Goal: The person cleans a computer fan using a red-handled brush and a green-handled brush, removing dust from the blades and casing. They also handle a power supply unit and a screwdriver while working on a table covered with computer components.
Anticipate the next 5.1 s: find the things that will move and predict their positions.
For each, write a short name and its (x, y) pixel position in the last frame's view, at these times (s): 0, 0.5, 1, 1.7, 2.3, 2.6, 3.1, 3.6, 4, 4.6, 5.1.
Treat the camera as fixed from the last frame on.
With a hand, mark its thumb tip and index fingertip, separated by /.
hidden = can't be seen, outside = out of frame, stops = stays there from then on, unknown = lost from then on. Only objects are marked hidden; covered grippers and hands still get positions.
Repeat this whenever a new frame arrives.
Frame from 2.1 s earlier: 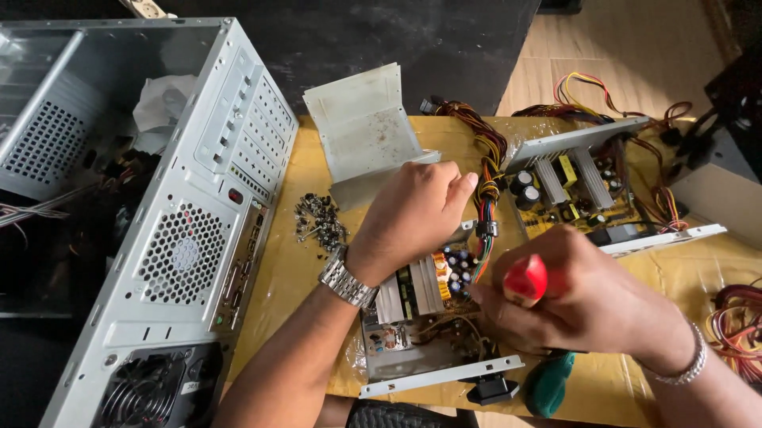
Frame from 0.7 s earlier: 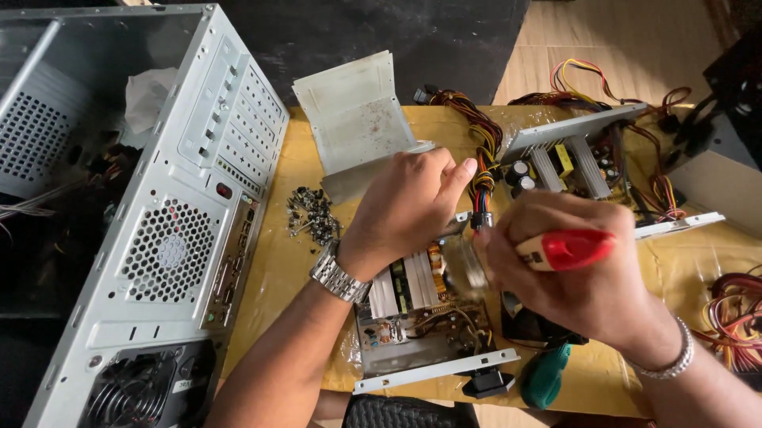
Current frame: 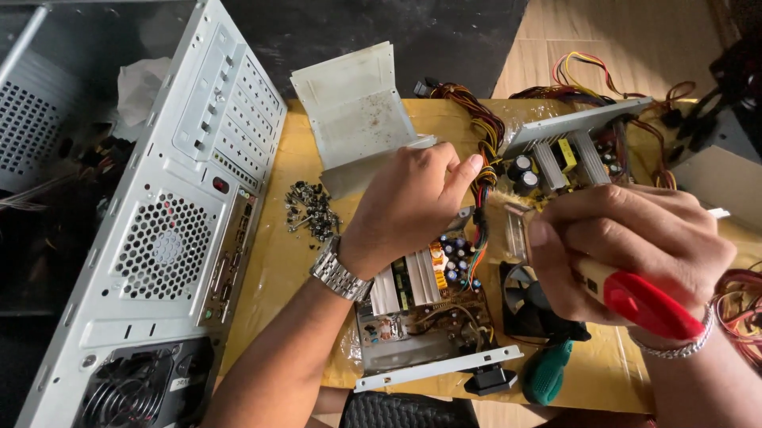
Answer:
red-handled paintbrush: (592, 276) (578, 275) (573, 275) (565, 271) (576, 275) (628, 274) outside (629, 353) (630, 345) (659, 340) (654, 335)
open power supply with brown circuit board: (426, 297) (427, 298) (427, 299) (427, 298) (427, 297) (427, 297) (418, 303) (416, 301) (396, 334) (417, 310) (423, 302)
left hand: (478, 163)/(445, 198) (479, 163)/(443, 200) (480, 163)/(446, 198) (480, 163)/(447, 199) (484, 160)/(446, 194) (471, 184)/(449, 185) (465, 164)/(439, 201) (466, 166)/(438, 200) (467, 184)/(444, 212) (404, 398)/(407, 381) (411, 380)/(403, 392)
right hand: (542, 208)/(563, 256) (531, 212)/(563, 263) (535, 209)/(566, 263) (524, 208)/(556, 257) (536, 213)/(576, 272) (571, 238)/(593, 243) outside (603, 333)/(617, 329) (594, 342)/(624, 311) (646, 381)/(670, 324) (643, 366)/(642, 321)

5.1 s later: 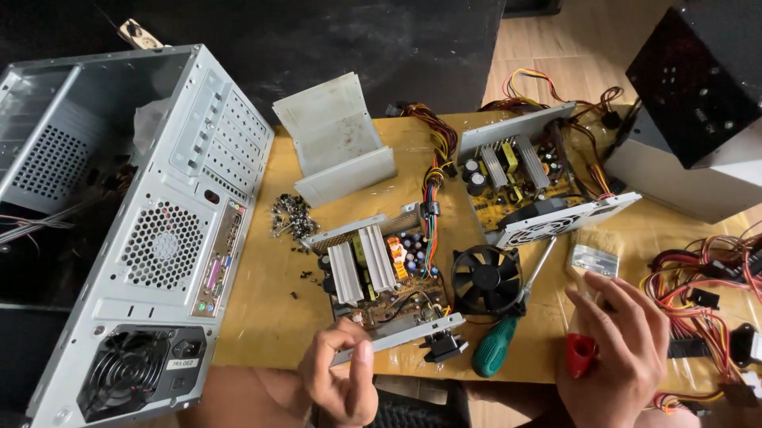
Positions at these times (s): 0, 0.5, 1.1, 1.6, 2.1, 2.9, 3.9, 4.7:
red-handled paintbrush: (586, 303) (570, 302) (560, 299) stops
grey metal power supply cover: (335, 140) (335, 140) (335, 140) (335, 140) (327, 131) (341, 71) (531, 133) (534, 132)
open power supply with brown circuit board: (381, 283) (369, 290) (361, 291) (373, 294) stops
left hand: (363, 344)/(360, 358) (362, 358)/(360, 374) (339, 380)/(336, 361) (311, 376)/(317, 379) (340, 182)/(323, 170) (345, 133)/(330, 153) (545, 204)/(528, 183) (398, 370)/(381, 357)
right hand: (579, 332)/(571, 290) (558, 335)/(557, 290) (567, 329)/(540, 296) (566, 316)/(543, 293) (570, 318)/(548, 296) (567, 320)/(551, 296) (572, 328)/(552, 303) (462, 387)/(491, 359)

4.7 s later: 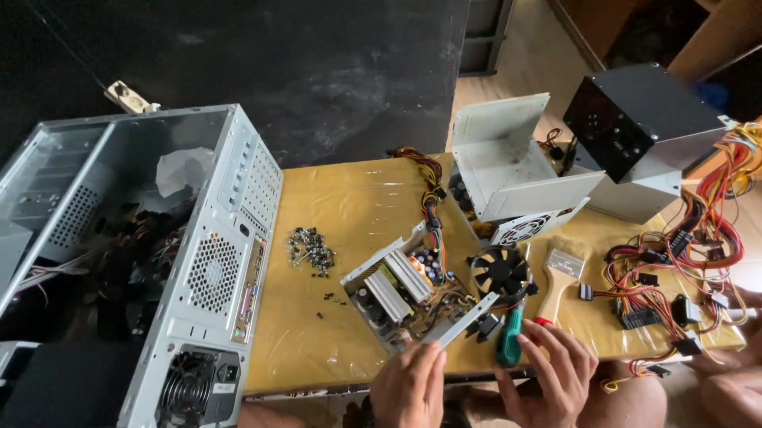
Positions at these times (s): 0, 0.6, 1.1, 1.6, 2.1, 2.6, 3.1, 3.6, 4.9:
green-handled screwdriver: (514, 321) (533, 323) (568, 306) (596, 216) (487, 210) (473, 219) (468, 232) (464, 234) (462, 239)
open power supply with brown circuit board: (413, 297) (428, 303) (422, 311) (430, 304) (431, 301) stops
left hand: (446, 354)/(434, 343) (419, 359)/(382, 305) (427, 371)/(386, 287) (388, 320)/(353, 279) (369, 315)/(355, 296) (332, 324)/(322, 311) (353, 306)/(339, 295) (332, 298)/(327, 295) (364, 324)/(351, 304)
right hand: (497, 365)/(518, 337) (530, 369)/(546, 344) (608, 341)/(614, 306) (653, 210)/(637, 172) (495, 204)/(481, 170) (472, 219)/(457, 183) (458, 233)/(447, 198) (454, 240)/(445, 200) (450, 247)/(446, 205)

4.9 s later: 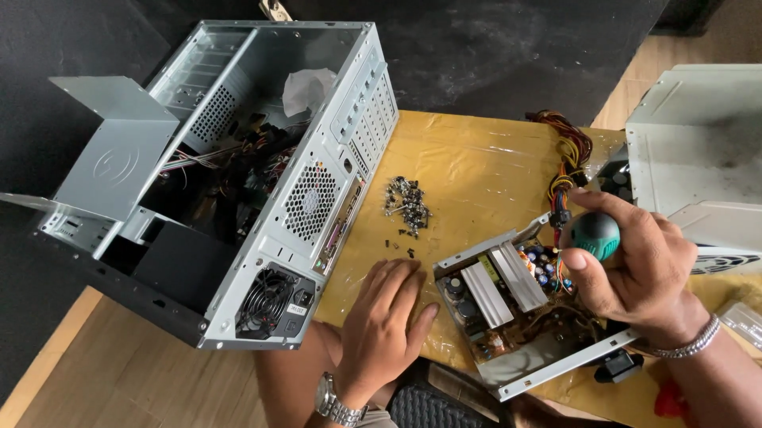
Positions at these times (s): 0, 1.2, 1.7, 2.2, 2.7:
left hand: (434, 301)/(427, 274) (432, 291)/(407, 255) stops

